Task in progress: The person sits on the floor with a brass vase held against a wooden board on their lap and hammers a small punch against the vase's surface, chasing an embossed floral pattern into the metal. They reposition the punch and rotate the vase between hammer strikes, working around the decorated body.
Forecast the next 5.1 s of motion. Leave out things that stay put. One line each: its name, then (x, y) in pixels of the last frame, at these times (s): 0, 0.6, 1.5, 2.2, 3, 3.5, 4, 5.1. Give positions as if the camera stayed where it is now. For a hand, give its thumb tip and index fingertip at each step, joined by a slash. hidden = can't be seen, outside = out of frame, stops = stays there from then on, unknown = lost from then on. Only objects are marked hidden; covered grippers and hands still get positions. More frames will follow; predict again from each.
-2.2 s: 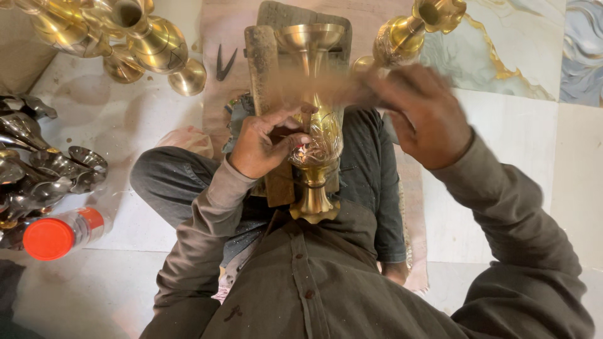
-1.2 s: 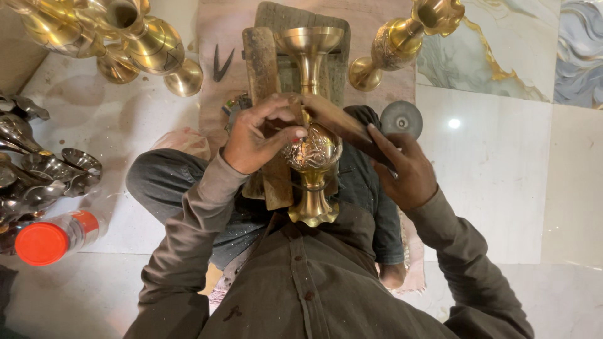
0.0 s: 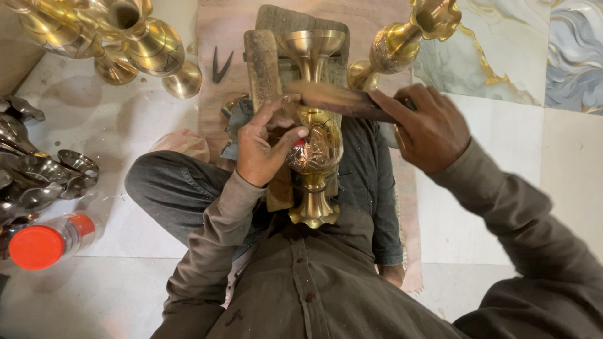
wooden mallet stick: (349, 102) (314, 72) (319, 78) (319, 77) (329, 60) (341, 94) (343, 89) (253, 75)
small metal punch with red band: (295, 122) (297, 122) (298, 120) (297, 121) (299, 124) (285, 123) (283, 140) (284, 138)
left hand: (304, 130)/(292, 97) (302, 130)/(287, 97) (303, 130)/(293, 99) (304, 131)/(294, 99) (302, 133)/(293, 99) (291, 131)/(273, 94) (295, 141)/(274, 131) (295, 140)/(273, 121)
right hand: (395, 116)/(376, 91) (381, 72)/(330, 50) (380, 72)/(339, 55) (384, 78)/(344, 55) (383, 87)/(355, 44) (395, 106)/(370, 80) (388, 79)/(376, 69) (314, 67)/(292, 48)

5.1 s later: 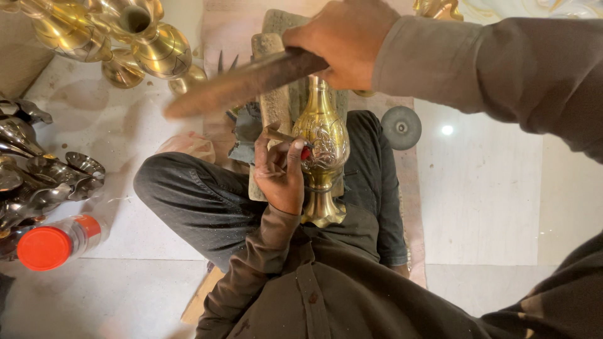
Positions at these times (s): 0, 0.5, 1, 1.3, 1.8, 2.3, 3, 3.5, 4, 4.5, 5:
wooden mallet stick: (259, 78) (267, 92) (282, 87) (291, 89) (285, 89) (284, 93) (301, 93) (303, 91) (298, 93) (293, 95) (322, 91)
right hand: (319, 70)/(297, 52) (337, 65)/(301, 53) (343, 60)/(312, 48) (345, 64)/(314, 48) (345, 68)/(312, 48) (350, 67)/(318, 53) (361, 72)/(338, 53) (355, 67)/(331, 47) (357, 65)/(328, 51) (347, 68)/(324, 58) (365, 73)/(362, 60)

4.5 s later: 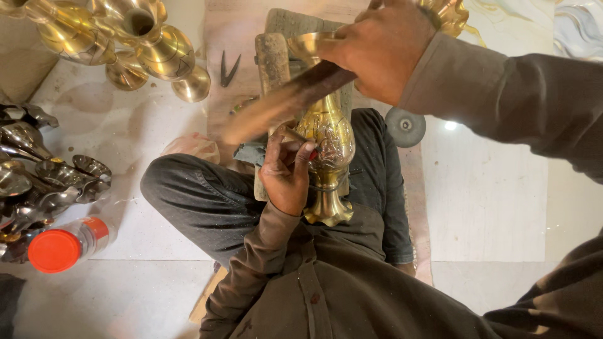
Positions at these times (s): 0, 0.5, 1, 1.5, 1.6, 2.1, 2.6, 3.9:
wooden mallet stick: (297, 94) (326, 89) (355, 126) (396, 89) (401, 55) (362, 21) (339, 22) (338, 101)
small metal punch with red band: (300, 139) (299, 139) (251, 129) (255, 134) (254, 145) hidden hidden (292, 144)
left hand: (310, 145)/(290, 122) (308, 146)/(287, 122) (260, 128)/(241, 106) (264, 133)/(248, 117) (264, 141)/(244, 124) (353, 207)/(352, 190) (332, 199)/(325, 190) (293, 152)/(285, 116)
right hand: (351, 66)/(327, 56) (369, 71)/(365, 58) (377, 154)/(385, 135) (357, 128)/(359, 126) (352, 95)/(352, 90) (317, 31)/(314, 30) (304, 33)/(311, 16) (365, 134)/(369, 93)

